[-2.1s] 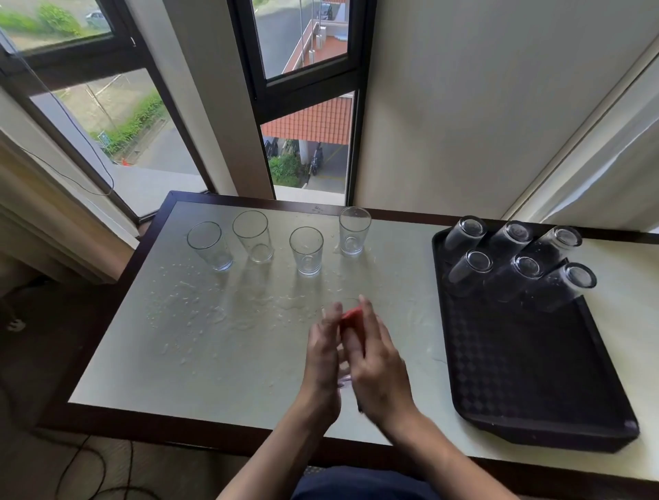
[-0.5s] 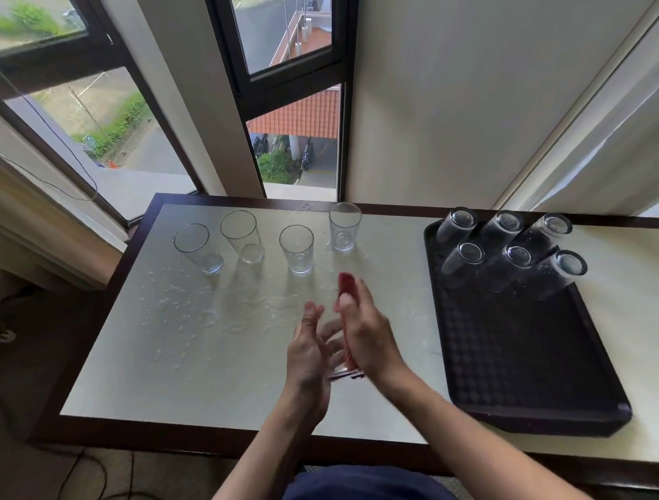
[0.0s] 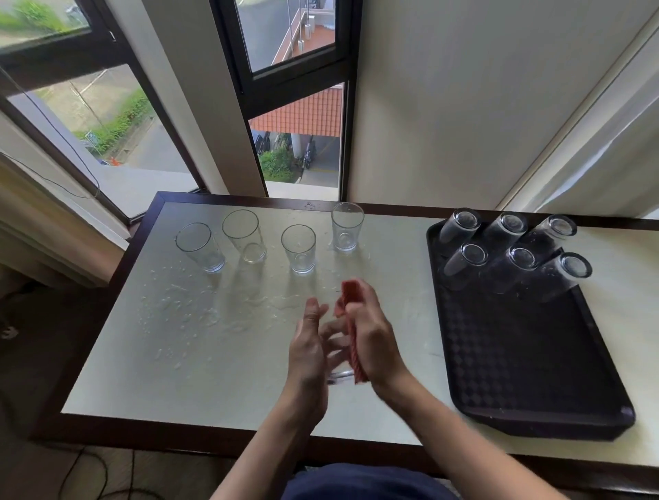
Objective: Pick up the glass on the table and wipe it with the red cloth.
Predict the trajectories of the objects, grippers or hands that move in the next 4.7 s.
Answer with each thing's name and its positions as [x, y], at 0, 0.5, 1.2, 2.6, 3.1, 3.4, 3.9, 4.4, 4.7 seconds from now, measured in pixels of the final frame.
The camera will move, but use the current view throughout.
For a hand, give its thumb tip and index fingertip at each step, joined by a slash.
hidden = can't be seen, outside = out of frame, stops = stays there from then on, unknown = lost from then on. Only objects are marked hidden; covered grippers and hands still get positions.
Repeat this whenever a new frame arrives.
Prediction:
red cloth: [352, 328] [351, 326] [362, 329] [356, 305] [357, 297] [330, 333] [340, 328] [343, 327] [335, 330]
clear drinking glass: [337, 345] [342, 343] [349, 352] [353, 342] [349, 343] [319, 352] [324, 348] [326, 346] [319, 349]
left hand: [319, 295]/[334, 305] [331, 301]/[348, 311] [336, 295]/[365, 311] [342, 296]/[359, 299] [339, 293]/[361, 296] [301, 294]/[335, 310] [314, 296]/[332, 304] [313, 297]/[334, 303] [321, 291]/[336, 307]
right hand: [347, 303]/[335, 285] [357, 289]/[335, 307] [361, 309]/[360, 292] [355, 275]/[352, 277] [364, 281]/[352, 270] [327, 351]/[340, 291] [336, 334]/[349, 284] [341, 337]/[357, 274] [318, 344]/[348, 285]

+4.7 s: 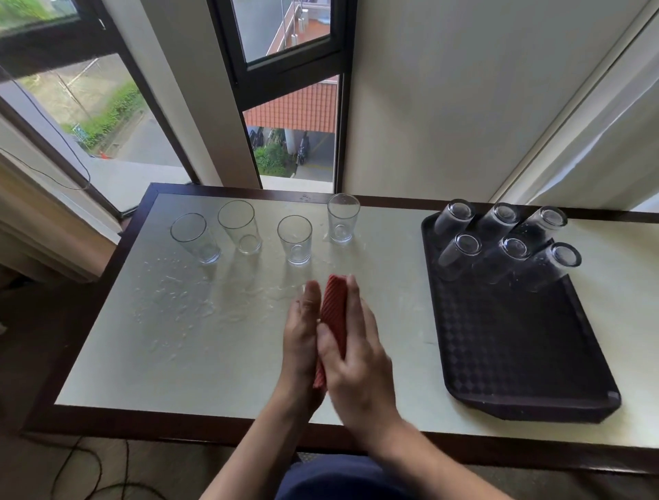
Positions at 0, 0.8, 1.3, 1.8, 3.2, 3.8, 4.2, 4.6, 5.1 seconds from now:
red cloth: [333, 314] [343, 290] [336, 292] [320, 297] [354, 336] [344, 320] [343, 314] [348, 322] [369, 319]
clear drinking glass: [317, 335] [333, 331] [324, 336] [306, 324] [337, 308] [323, 327] [325, 332] [339, 351] [293, 369]
left hand: [318, 278]/[333, 295] [336, 294]/[352, 293] [326, 291]/[343, 292] [318, 277]/[337, 281] [372, 326]/[330, 277] [354, 345]/[340, 291] [354, 354]/[340, 321] [369, 378]/[349, 301] [322, 367]/[297, 327]
right hand: [316, 329]/[345, 272] [342, 280]/[340, 263] [332, 302]/[339, 260] [304, 327]/[329, 266] [364, 292]/[327, 295] [348, 326]/[335, 287] [337, 334]/[338, 282] [352, 312]/[332, 324] [344, 369]/[350, 333]

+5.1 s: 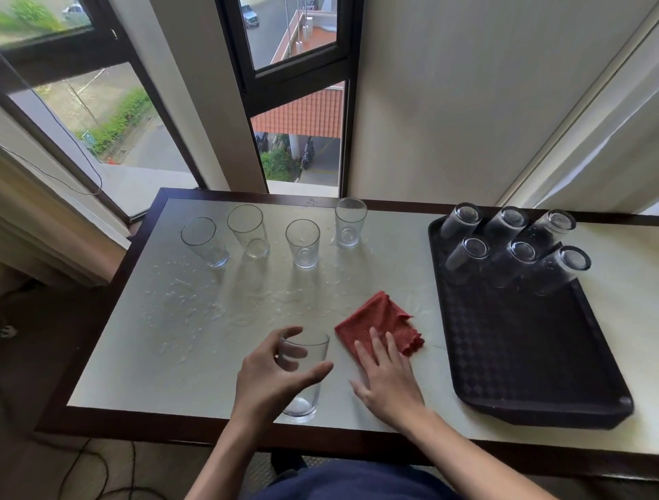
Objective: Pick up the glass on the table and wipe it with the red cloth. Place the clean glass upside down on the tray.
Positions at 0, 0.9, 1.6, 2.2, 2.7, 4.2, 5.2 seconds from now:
red cloth: [377, 323] [376, 335] [376, 335] [376, 335] [379, 320] [349, 300] [343, 303]
clear drinking glass: [303, 371] [462, 337] [473, 299] stops
clear drinking glass: [304, 243] [304, 243] [304, 243] [304, 243] [304, 243] [340, 320] [327, 318]
left hand: [332, 369]/[306, 330] [356, 363]/[324, 324] [339, 377]/[310, 331] [340, 376]/[313, 331] [335, 374]/[312, 329] [332, 277]/[331, 284] [342, 279]/[353, 281]
right hand: [352, 372]/[357, 336] [448, 336]/[467, 328] [460, 301]/[475, 276] [401, 342]/[414, 318] [359, 354]/[363, 328] [350, 316]/[357, 271] [338, 323]/[354, 271]

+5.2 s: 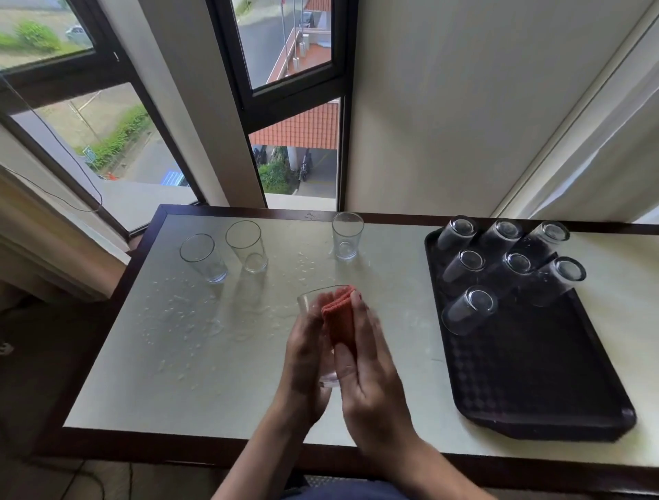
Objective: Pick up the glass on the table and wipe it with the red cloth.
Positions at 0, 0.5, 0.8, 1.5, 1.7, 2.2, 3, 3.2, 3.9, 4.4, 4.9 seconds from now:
red cloth: [340, 320] [333, 320] [350, 318] [357, 315] [346, 310] [340, 312] [344, 310] [352, 318] [344, 313] [353, 355] [359, 366]
clear drinking glass: [324, 335] [324, 330] [332, 337] [344, 339] [331, 330] [326, 334] [327, 331] [334, 334] [326, 333] [337, 345] [344, 333]
left hand: [338, 296]/[351, 296] [309, 296]/[339, 293] [335, 287]/[359, 291] [346, 290]/[344, 307] [315, 290]/[358, 299] [342, 298]/[359, 299] [333, 284]/[354, 293] [322, 294]/[343, 299] [337, 294]/[338, 298] [363, 322]/[347, 311] [372, 343]/[340, 305]
right hand: [335, 341]/[351, 288] [334, 345]/[342, 280] [348, 309]/[360, 264] [358, 295]/[350, 271] [339, 317]/[354, 268] [337, 327]/[345, 275] [338, 316]/[351, 270] [349, 317]/[348, 283] [338, 325]/[348, 279] [355, 320]/[333, 321] [372, 335]/[339, 337]

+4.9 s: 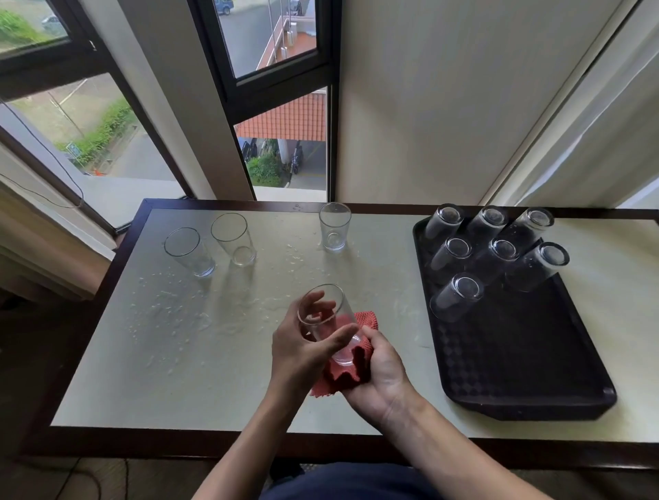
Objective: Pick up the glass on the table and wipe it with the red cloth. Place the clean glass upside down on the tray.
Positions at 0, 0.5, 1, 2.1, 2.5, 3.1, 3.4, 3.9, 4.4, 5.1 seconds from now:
red cloth: [348, 356] [355, 344] [341, 311] [344, 340] [360, 329] [360, 354] [360, 354] [360, 354] [360, 354] [352, 347]
clear drinking glass: [331, 323] [315, 317] [340, 350] [324, 355] [291, 354] [381, 355] [459, 356] [502, 306] [502, 298] [505, 297]
left hand: [358, 331]/[327, 295] [340, 319]/[311, 286] [366, 367]/[357, 315] [359, 359]/[337, 334] [316, 347]/[290, 317] [393, 365]/[376, 334] [383, 367]/[347, 318] [362, 377]/[332, 323] [360, 378]/[331, 323] [301, 379]/[298, 351]
right hand: [359, 324]/[327, 327] [368, 315]/[347, 323] [336, 320]/[333, 286] [356, 303]/[333, 313] [331, 341]/[334, 327] [399, 349]/[373, 344] [469, 353]/[469, 344] [493, 307]/[508, 286] [489, 304]/[535, 281] [325, 384]/[343, 333]

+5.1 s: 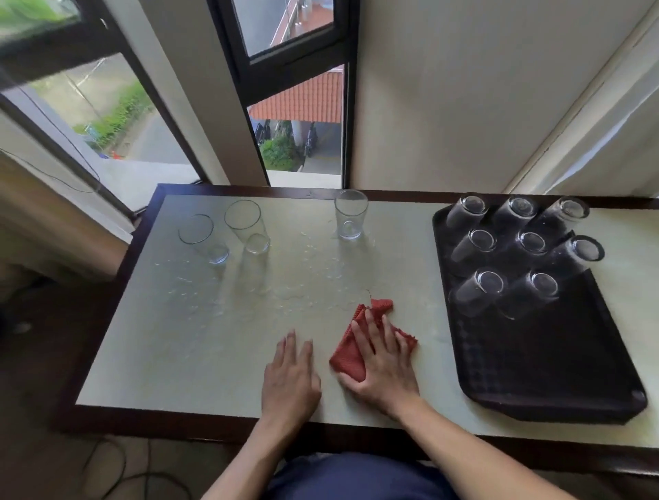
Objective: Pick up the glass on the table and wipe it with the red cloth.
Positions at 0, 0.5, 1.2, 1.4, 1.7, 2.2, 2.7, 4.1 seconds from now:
red cloth: [366, 338] [378, 317] [409, 290] [414, 301] [402, 314] [371, 293] [361, 300] [370, 305]
clear drinking glass: [351, 213] [351, 213] [350, 217] [351, 245] [361, 315] [354, 326] [348, 325] [355, 325]
left hand: [313, 370]/[311, 341] [313, 343]/[309, 320] [363, 225]/[339, 203] [360, 248]/[336, 231] [360, 289]/[347, 281] [370, 283]/[380, 283] [350, 275]/[374, 283] [357, 281]/[375, 289]
right hand: [338, 375]/[357, 325] [376, 319]/[366, 313] [428, 265]/[410, 263] [431, 277]/[409, 274] [416, 300]/[423, 266] [367, 295]/[378, 258] [364, 304]/[370, 262] [363, 323]/[388, 271]

